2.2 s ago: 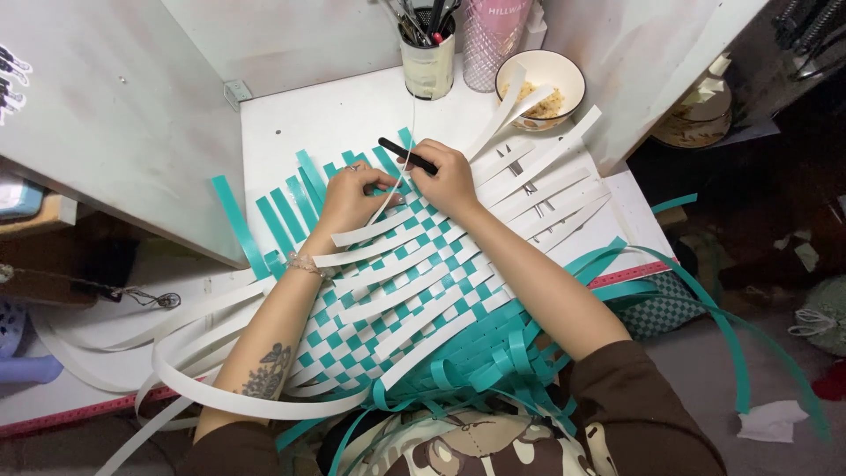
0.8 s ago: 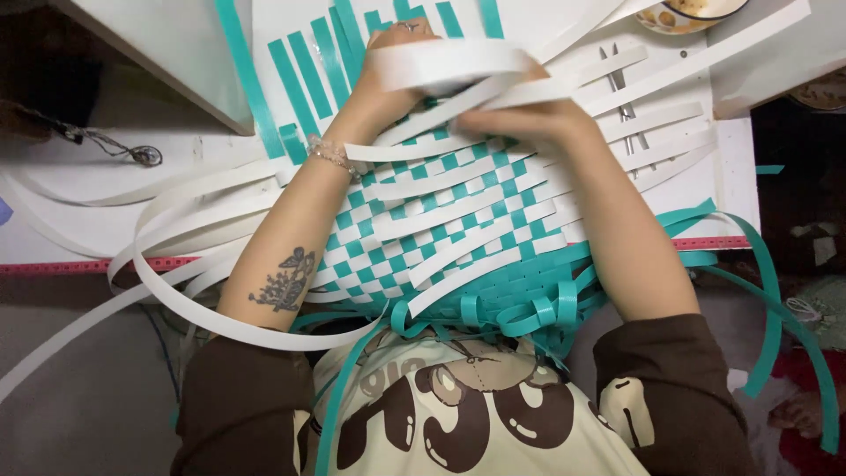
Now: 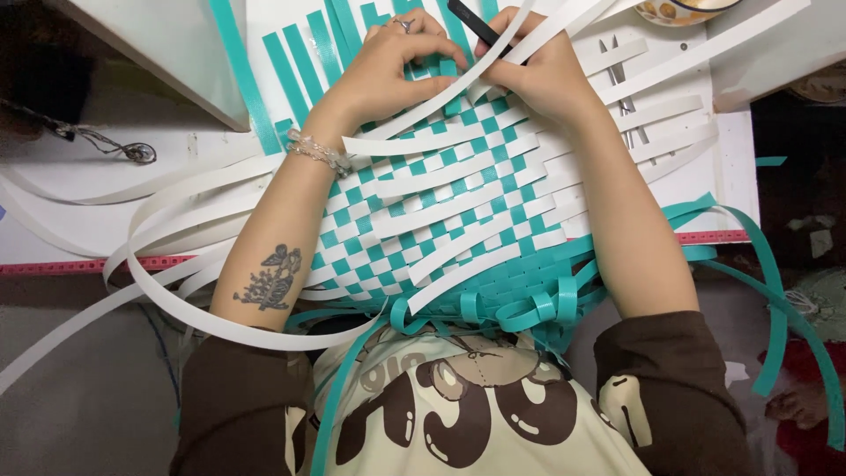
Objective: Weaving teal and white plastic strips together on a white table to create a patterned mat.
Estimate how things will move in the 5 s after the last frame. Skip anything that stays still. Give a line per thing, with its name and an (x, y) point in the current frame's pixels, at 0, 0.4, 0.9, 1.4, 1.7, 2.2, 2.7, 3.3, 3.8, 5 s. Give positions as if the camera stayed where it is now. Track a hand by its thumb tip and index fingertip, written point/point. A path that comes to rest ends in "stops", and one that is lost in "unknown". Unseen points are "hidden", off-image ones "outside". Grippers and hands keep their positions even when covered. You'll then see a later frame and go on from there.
long white plastic strip: (476, 73) (489, 72) (487, 67) (487, 69) (486, 72) (490, 74) (491, 66) (504, 59) (501, 48) (501, 45)
left hand: (453, 79)/(460, 70) (456, 59)/(448, 56) (463, 70)/(447, 62) (458, 77)/(448, 67) (468, 75)/(448, 71) (458, 84)/(443, 87) (455, 84)/(442, 85) (449, 86)/(456, 70) (455, 72)/(452, 49) (464, 72)/(459, 59)

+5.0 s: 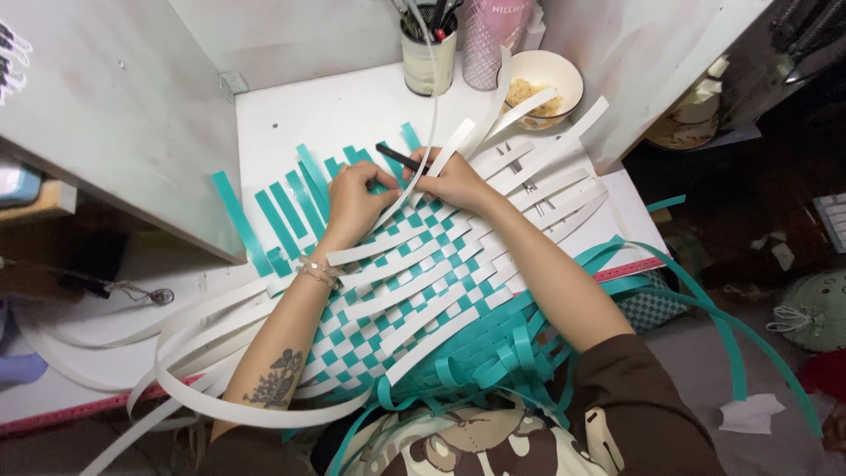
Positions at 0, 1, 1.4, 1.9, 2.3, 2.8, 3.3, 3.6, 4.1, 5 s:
black weaving tool: (403, 160) (404, 160) (403, 159) (403, 160) (401, 159) (387, 197) (389, 185) stops
teal and white woven mat: (412, 288) (402, 289) (402, 286) (401, 286) (400, 284) (395, 293) stops
long white plastic strip: (420, 169) (421, 174) (420, 173) (421, 172) (420, 168) (389, 189) (442, 222) (428, 201) (421, 188) (416, 188)
left hand: (401, 191)/(395, 184) (351, 157)/(353, 156) (370, 172)/(337, 146) (362, 167)/(359, 157) (356, 161)/(349, 140) (362, 196)/(364, 200) (378, 226)/(380, 221) (375, 210)/(385, 206) (373, 192)/(361, 197) (385, 213)/(379, 194)
right hand: (407, 184)/(403, 175) (409, 186)/(406, 179) (408, 184)/(406, 180) (409, 185)/(406, 180) (410, 188)/(405, 181) (394, 209)/(395, 200) (407, 193)/(396, 191) (402, 197)/(395, 194) (404, 205)/(388, 196) (406, 204)/(392, 200)

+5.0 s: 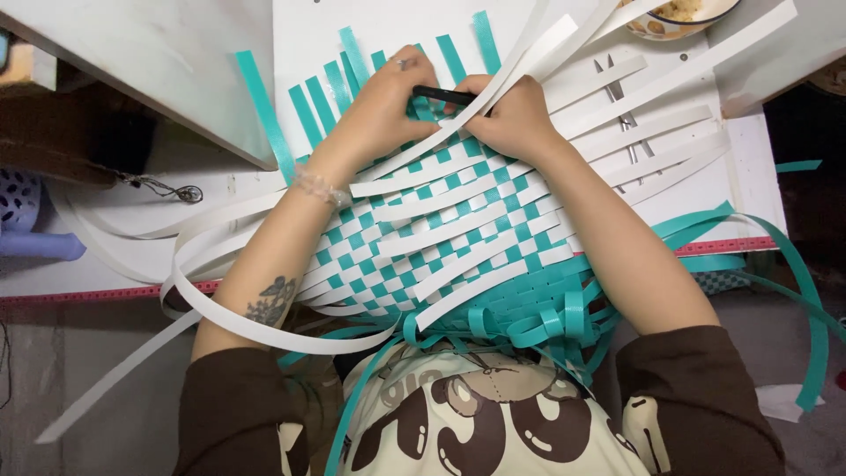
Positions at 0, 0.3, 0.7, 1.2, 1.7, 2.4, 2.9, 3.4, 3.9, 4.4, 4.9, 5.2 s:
teal and white woven mat: (436, 225) (437, 224) (437, 221) (437, 220) (436, 221) (447, 233) (454, 226) (455, 229) (451, 227) (447, 225) (439, 226) (439, 224)
long white plastic strip: (482, 100) (484, 100) (483, 100) (483, 101) (482, 100) (488, 96) (494, 77) (538, 131) (545, 145) (536, 125) (501, 141) (494, 102)
left hand: (440, 128)/(435, 103) (421, 96)/(422, 98) (433, 111)/(417, 101) (439, 107)/(437, 93) (437, 110)/(429, 92) (439, 120)/(437, 105) (435, 127)/(436, 107) (431, 157)/(434, 114) (447, 160)/(436, 110) (432, 153)/(436, 113) (378, 102)/(378, 68) (384, 95)/(357, 46)

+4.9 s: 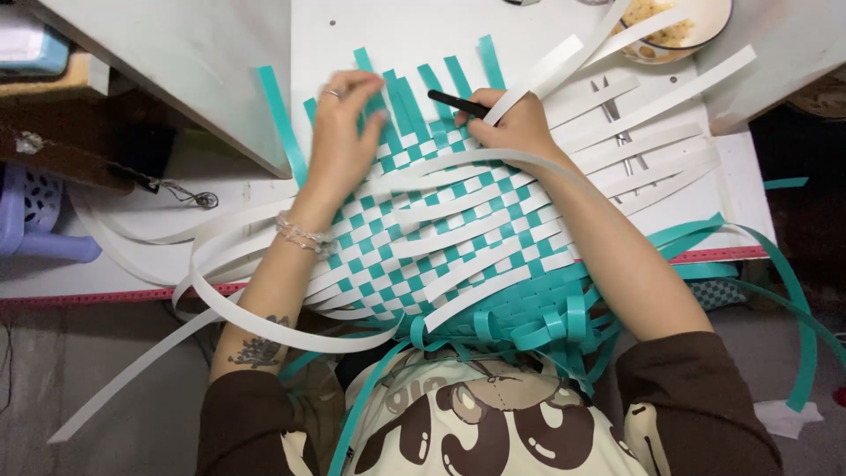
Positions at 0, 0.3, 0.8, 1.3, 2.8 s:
long white plastic strip: (502, 156) (496, 120) (496, 124) (496, 115) (501, 111)
left hand: (388, 118)/(389, 87) (393, 112)/(369, 67) (401, 81)/(355, 57) (403, 96)/(366, 100) (402, 91)/(379, 54)

